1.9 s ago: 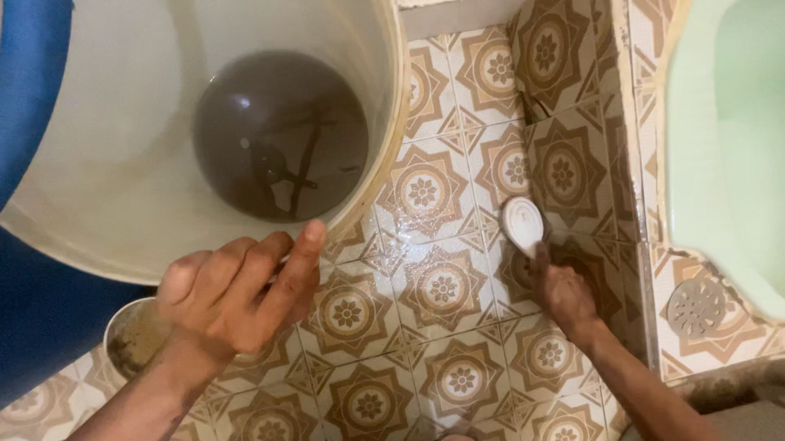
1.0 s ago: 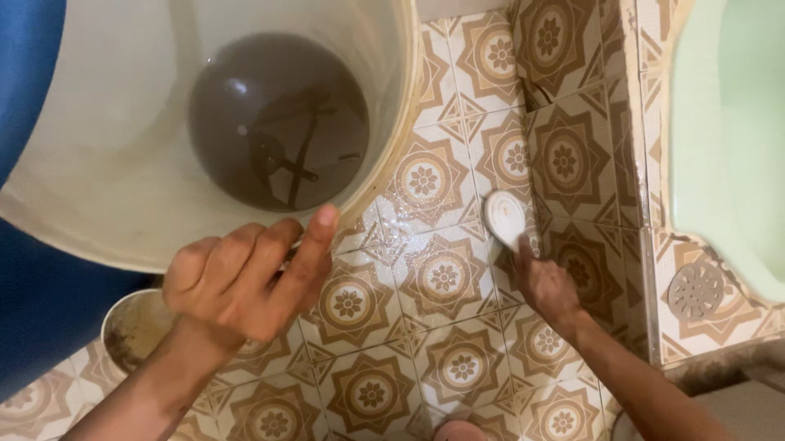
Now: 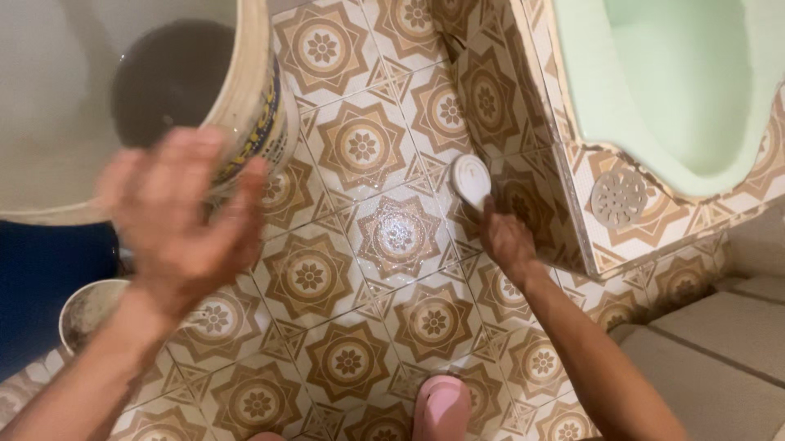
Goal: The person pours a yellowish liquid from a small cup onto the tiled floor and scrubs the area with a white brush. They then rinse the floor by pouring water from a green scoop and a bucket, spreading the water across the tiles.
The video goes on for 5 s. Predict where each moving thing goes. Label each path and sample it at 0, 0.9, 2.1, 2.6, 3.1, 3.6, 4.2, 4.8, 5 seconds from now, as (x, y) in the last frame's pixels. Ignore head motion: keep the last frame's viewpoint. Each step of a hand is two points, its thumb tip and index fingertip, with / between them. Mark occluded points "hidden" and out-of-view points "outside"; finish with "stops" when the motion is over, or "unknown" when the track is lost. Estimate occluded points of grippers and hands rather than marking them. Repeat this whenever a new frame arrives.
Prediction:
white scrub brush with blue handle tip: (473, 187) (484, 252) (431, 76) (462, 257) (463, 142) (490, 272) (459, 158) (433, 232) (470, 220)
left hand: (252, 178)/(264, 158) (422, 237)/(414, 233) (351, 188)/(339, 195) (369, 213)/(351, 222) (372, 231)/(356, 241) (382, 230)/(363, 237) (387, 231)/(381, 236) (446, 265)/(446, 261) (464, 260)/(456, 226)
right hand: (487, 206)/(486, 228) (482, 287)/(497, 258) (435, 111)/(446, 101) (477, 293)/(481, 260) (466, 172)/(464, 179) (498, 302)/(506, 273) (452, 182)/(455, 185) (442, 343)/(447, 297) (530, 301)/(526, 273)

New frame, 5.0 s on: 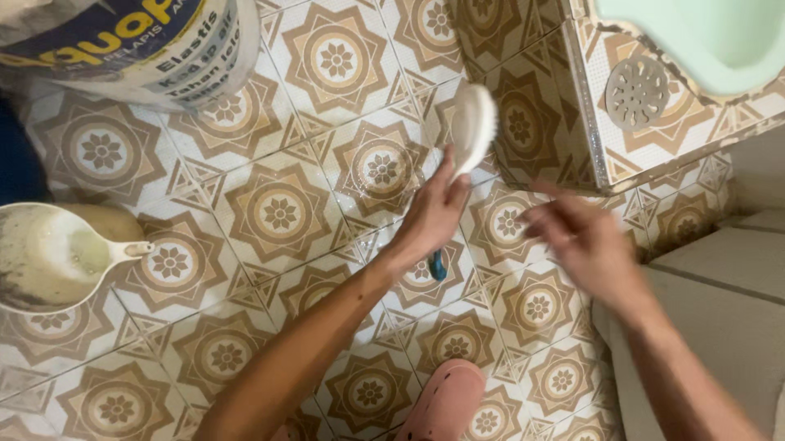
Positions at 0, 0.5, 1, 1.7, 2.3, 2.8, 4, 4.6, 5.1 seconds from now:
white scrub brush with blue handle tip: (470, 138) (539, 157) (557, 153) (513, 53) (541, 122) (558, 187) (522, 145) (511, 105) (507, 139)
left hand: (464, 183)/(453, 149) (522, 200)/(523, 166) (537, 200)/(539, 167) (515, 130)/(512, 101) (532, 181)/(526, 149) (549, 231)/(540, 194) (520, 203)/(516, 179) (516, 178)/(507, 148) (512, 199)/(506, 171)
right hand: (542, 218)/(534, 190) (648, 171)/(670, 153) (635, 174)/(665, 155) (633, 171)/(665, 156) (628, 168)/(659, 146) (630, 167)/(660, 146) (634, 173)/(666, 151) (629, 174)/(660, 150) (625, 175)/(659, 152)

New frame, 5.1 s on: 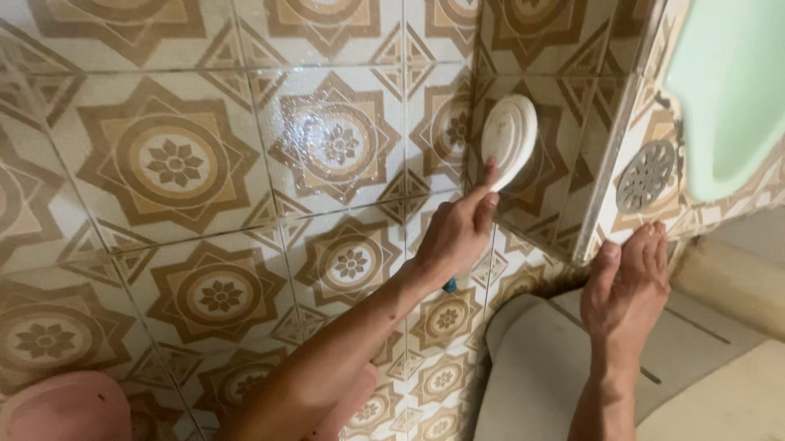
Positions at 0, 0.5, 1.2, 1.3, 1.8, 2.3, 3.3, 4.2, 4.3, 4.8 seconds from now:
white scrub brush with blue handle tip: (507, 149) (476, 196) (488, 210) (529, 229) (462, 174) (477, 164) (478, 72) (461, 121) (489, 121) (476, 115)
left hand: (489, 217)/(491, 182) (473, 250)/(473, 222) (485, 257)/(484, 225) (499, 275)/(503, 244) (457, 204)/(455, 168) (470, 200)/(470, 166) (475, 181)/(473, 139) (469, 161)/(469, 128) (490, 176)/(491, 144) (476, 155)/(476, 121)
right hand: (615, 242)/(644, 225) (613, 243)/(640, 225) (604, 236)/(632, 223) (605, 236)/(632, 221) (607, 239)/(637, 221) (612, 236)/(641, 221) (607, 234)/(641, 219) (600, 239)/(639, 218) (599, 239)/(638, 221) (608, 241)/(644, 223)

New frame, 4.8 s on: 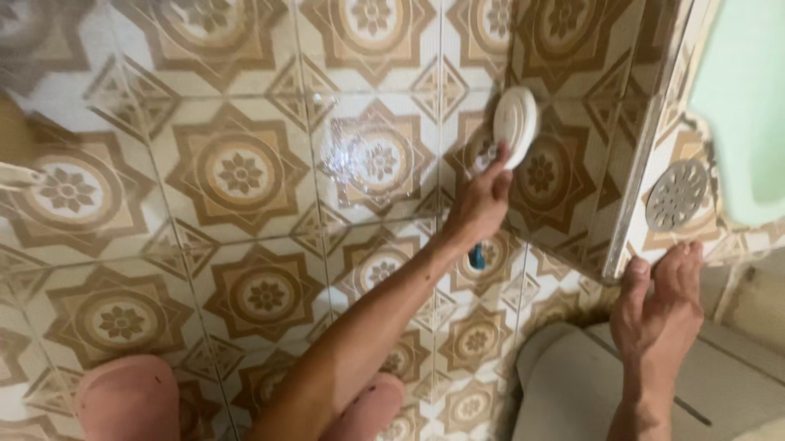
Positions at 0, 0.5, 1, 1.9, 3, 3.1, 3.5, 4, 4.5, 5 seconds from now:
white scrub brush with blue handle tip: (513, 135) (518, 135) (538, 205) (523, 222) (523, 164) (500, 100) (553, 147) (578, 75) (543, 100) (582, 100)
left hand: (512, 171)/(512, 140) (513, 177)/(515, 146) (524, 246)/(525, 205) (509, 262)/(508, 239) (511, 216)/(511, 182) (497, 150)/(496, 116) (527, 201)/(533, 157) (549, 138)/(555, 97) (520, 156)/(526, 119) (549, 159)/(559, 117)
right hand: (642, 254)/(679, 242) (644, 252)/(683, 239) (644, 245)/(683, 229) (632, 247)/(672, 228) (635, 249)/(678, 233) (632, 251)/(675, 236) (639, 255)/(674, 234) (648, 246)/(683, 235) (632, 93)/(660, 66) (647, 100)/(665, 66)

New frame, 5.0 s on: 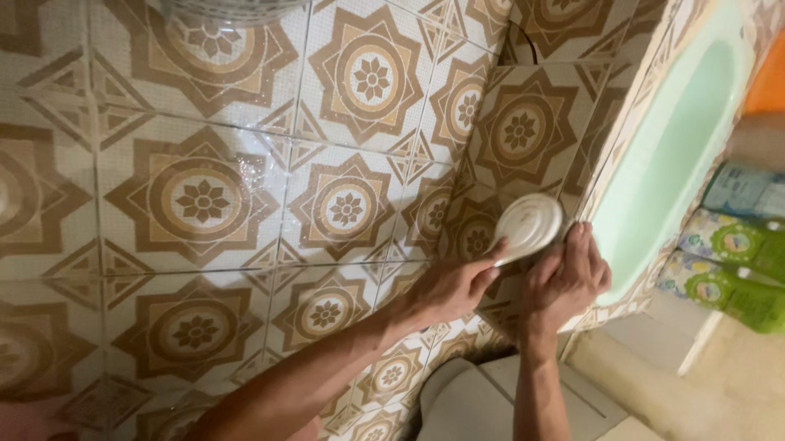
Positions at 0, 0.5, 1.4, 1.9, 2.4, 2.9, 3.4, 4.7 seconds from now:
white scrub brush with blue handle tip: (524, 232) (528, 229) (477, 157) (464, 159) (464, 130) (492, 96) (531, 99) (491, 93)
left hand: (496, 269)/(505, 237) (504, 264)/(515, 231) (464, 194)/(466, 158) (450, 198)/(453, 164) (450, 172)/(453, 138) (471, 143)/(474, 108) (504, 154)/(510, 116) (556, 9)/outside
right hand: (563, 245)/(576, 225) (559, 249)/(572, 223) (555, 253)/(562, 221) (552, 257)/(564, 226) (545, 258)/(557, 223) (547, 260)/(561, 230) (547, 258)/(555, 234) (549, 253)/(561, 228)

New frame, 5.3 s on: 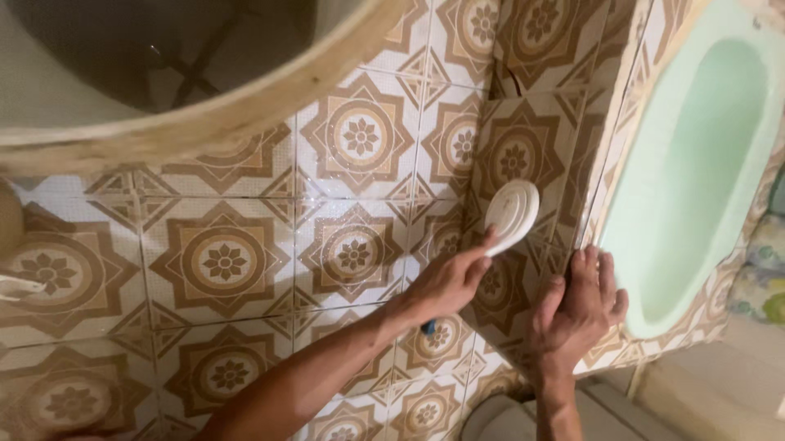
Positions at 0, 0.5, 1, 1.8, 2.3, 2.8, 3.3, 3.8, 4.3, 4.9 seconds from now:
white scrub brush with blue handle tip: (508, 222) (469, 123) (504, 78) (480, 163) (439, 240) (421, 253) (427, 259) (436, 255) stops
left hand: (483, 263)/(492, 235) (511, 49)/(520, 50) (482, 113)/(486, 81) (517, 108)/(524, 66) (402, 277)/(408, 236) (374, 281)/(384, 235) (374, 254)/(375, 239) (462, 86)/(470, 59) (455, 87)/(464, 66) (480, 90)/(493, 88)
right hand: (560, 276)/(578, 251) (549, 291)/(568, 263) (549, 292)/(569, 264) (553, 285)/(572, 263) (555, 291)/(560, 263) (553, 283)/(573, 262) (549, 279)/(575, 258) stops

